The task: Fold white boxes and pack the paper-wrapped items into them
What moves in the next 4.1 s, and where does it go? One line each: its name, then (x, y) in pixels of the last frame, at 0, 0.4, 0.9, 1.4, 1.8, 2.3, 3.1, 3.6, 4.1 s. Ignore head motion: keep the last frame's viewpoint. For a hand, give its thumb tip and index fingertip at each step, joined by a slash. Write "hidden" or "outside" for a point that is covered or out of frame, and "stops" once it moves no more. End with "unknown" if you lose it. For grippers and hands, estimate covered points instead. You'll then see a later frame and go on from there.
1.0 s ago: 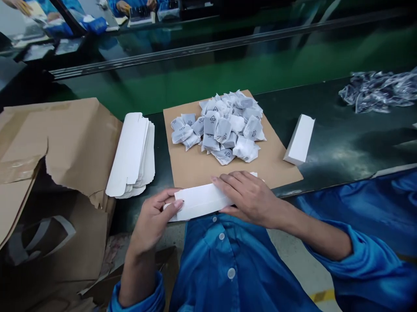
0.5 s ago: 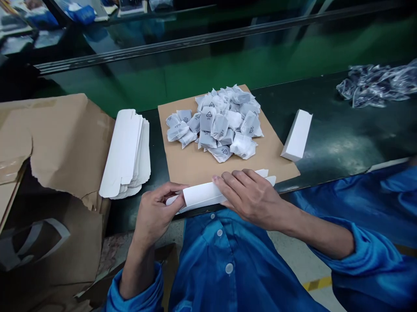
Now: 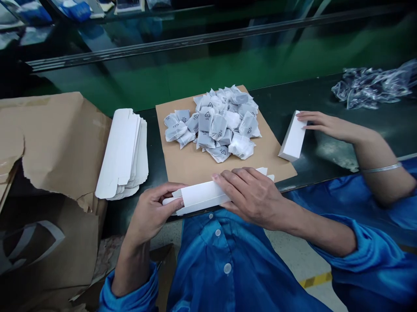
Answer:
white cardboard box: (216, 192) (221, 175) (198, 202) (200, 211) (201, 208) (203, 203) (191, 187) (190, 199) (194, 203)
paper-wrapped item: hidden hidden hidden hidden hidden hidden (230, 173) (226, 190) (226, 190)
left hand: (184, 198)/(187, 192) (164, 192)/(162, 180) (206, 186)/(182, 163) (209, 197)/(198, 180) (211, 197)/(187, 167) (197, 181)/(179, 166) (197, 200)/(205, 184) (191, 203)/(192, 186) (200, 209)/(210, 193)
right hand: (222, 197)/(213, 176) (231, 182)/(231, 164) (203, 201)/(196, 171) (199, 175)/(201, 174) (201, 184)/(193, 185) (207, 166)/(201, 144) (233, 181)/(231, 167) (234, 197)/(231, 181) (231, 196)/(222, 180)

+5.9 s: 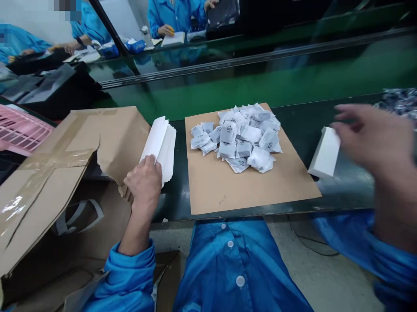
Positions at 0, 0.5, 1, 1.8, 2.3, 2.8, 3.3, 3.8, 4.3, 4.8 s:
white cardboard box: (154, 146) (225, 186) (231, 199) (235, 202) (214, 190) (219, 206) (223, 204) (226, 210) (213, 192) (219, 189)
left hand: (156, 162)/(155, 161) (215, 221)/(190, 191) (201, 199)/(203, 189) (198, 199)/(202, 198) (223, 186)/(200, 168) (224, 198)/(217, 186) (229, 201)/(207, 168) (231, 204)/(214, 177) (202, 176)/(189, 169) (218, 197)/(220, 182)
right hand: (314, 130)/(313, 114) (222, 188)/(218, 182) (231, 217)/(226, 185) (238, 205)/(228, 191) (219, 214)/(217, 186) (238, 160)/(232, 167) (222, 188)/(216, 187) (222, 202)/(211, 191) (225, 214)/(221, 188) (230, 134)/(224, 136)

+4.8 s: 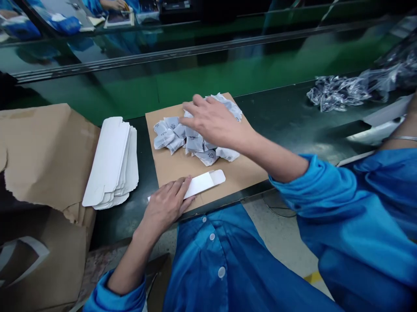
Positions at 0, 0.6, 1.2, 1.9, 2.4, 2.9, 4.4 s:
white cardboard box: (188, 187) (177, 193) (177, 193) (228, 160) (274, 131) (274, 131) hidden
paper-wrapped item: hidden (234, 178) (211, 181) hidden hidden hidden hidden
white cardboard box: hidden hidden hidden (103, 151) (148, 154) (192, 194) (183, 209)
left hand: (191, 194)/(191, 178) (199, 195)/(215, 188) (200, 197)/(215, 192) (142, 177)/(119, 157) (152, 193)/(143, 176) (161, 191)/(164, 189) (193, 202)/(182, 188)
right hand: (191, 127)/(187, 130) (239, 182)/(231, 170) (215, 186)/(206, 175) unknown

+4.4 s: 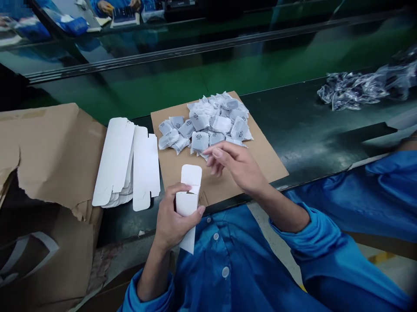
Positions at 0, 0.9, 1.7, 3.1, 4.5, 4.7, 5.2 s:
white cardboard box: (188, 211) (184, 215) (193, 203) (190, 198) (303, 148) stops
white cardboard box: (146, 167) (146, 167) (146, 167) (146, 167) (157, 189) (159, 204) (206, 217)
left hand: (199, 204)/(187, 189) (196, 204)/(178, 176) (181, 183)/(161, 165) (204, 198)/(204, 176) (180, 215)/(166, 196) (173, 240)/(170, 225) (176, 215)/(166, 196)
right hand: (205, 160)/(199, 166) (191, 205)/(179, 197) (200, 148)/(191, 140) (231, 190)/(222, 183) (246, 161)/(238, 154) (176, 223)/(176, 194) (213, 221)/(204, 205)

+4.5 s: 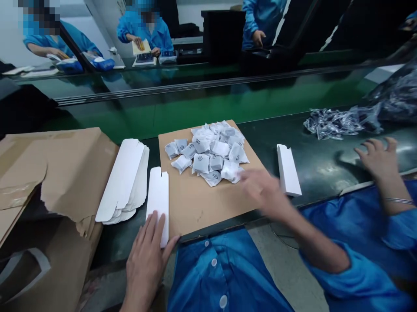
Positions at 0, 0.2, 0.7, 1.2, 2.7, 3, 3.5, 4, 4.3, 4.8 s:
white cardboard box: (158, 205) (159, 221) (204, 235) (217, 228) (207, 229) (199, 228) (203, 227) (200, 229) (185, 209) (195, 204)
paper-wrapped item: hidden hidden hidden hidden hidden hidden hidden (200, 162) (200, 163) (218, 195)
left hand: (177, 235)/(166, 214) (168, 262)/(168, 244) (176, 231)/(168, 212) (189, 229)/(192, 223) unknown
right hand: (242, 182)/(235, 175) (175, 241)/(176, 212) (211, 240)/(202, 223) (215, 245)/(205, 216) (204, 210)/(203, 199) (209, 206)/(200, 202) (209, 204)/(203, 203) (203, 225)/(196, 212) (197, 171)/(199, 158) (220, 207)/(218, 191)

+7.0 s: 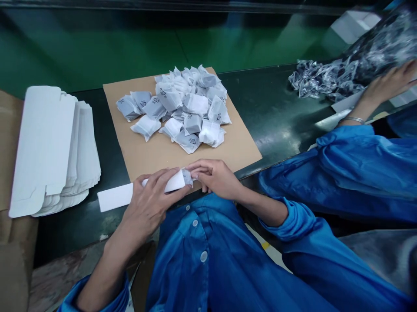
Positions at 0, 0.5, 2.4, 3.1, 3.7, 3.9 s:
white cardboard box: (143, 191) (142, 192) (259, 122) stops
white cardboard box: hidden hidden (31, 145) (178, 185) (196, 179) (176, 158)
left hand: (161, 193)/(189, 186) (157, 198)/(187, 193) (56, 172)/(53, 157) (143, 185)/(150, 184) (154, 180)/(153, 167) (172, 198)/(132, 157)
right hand: (193, 178)/(185, 173) (189, 182)/(184, 178) (251, 97)/(250, 95) (191, 194)/(182, 162) (209, 174)/(198, 160) (198, 172)/(198, 150)

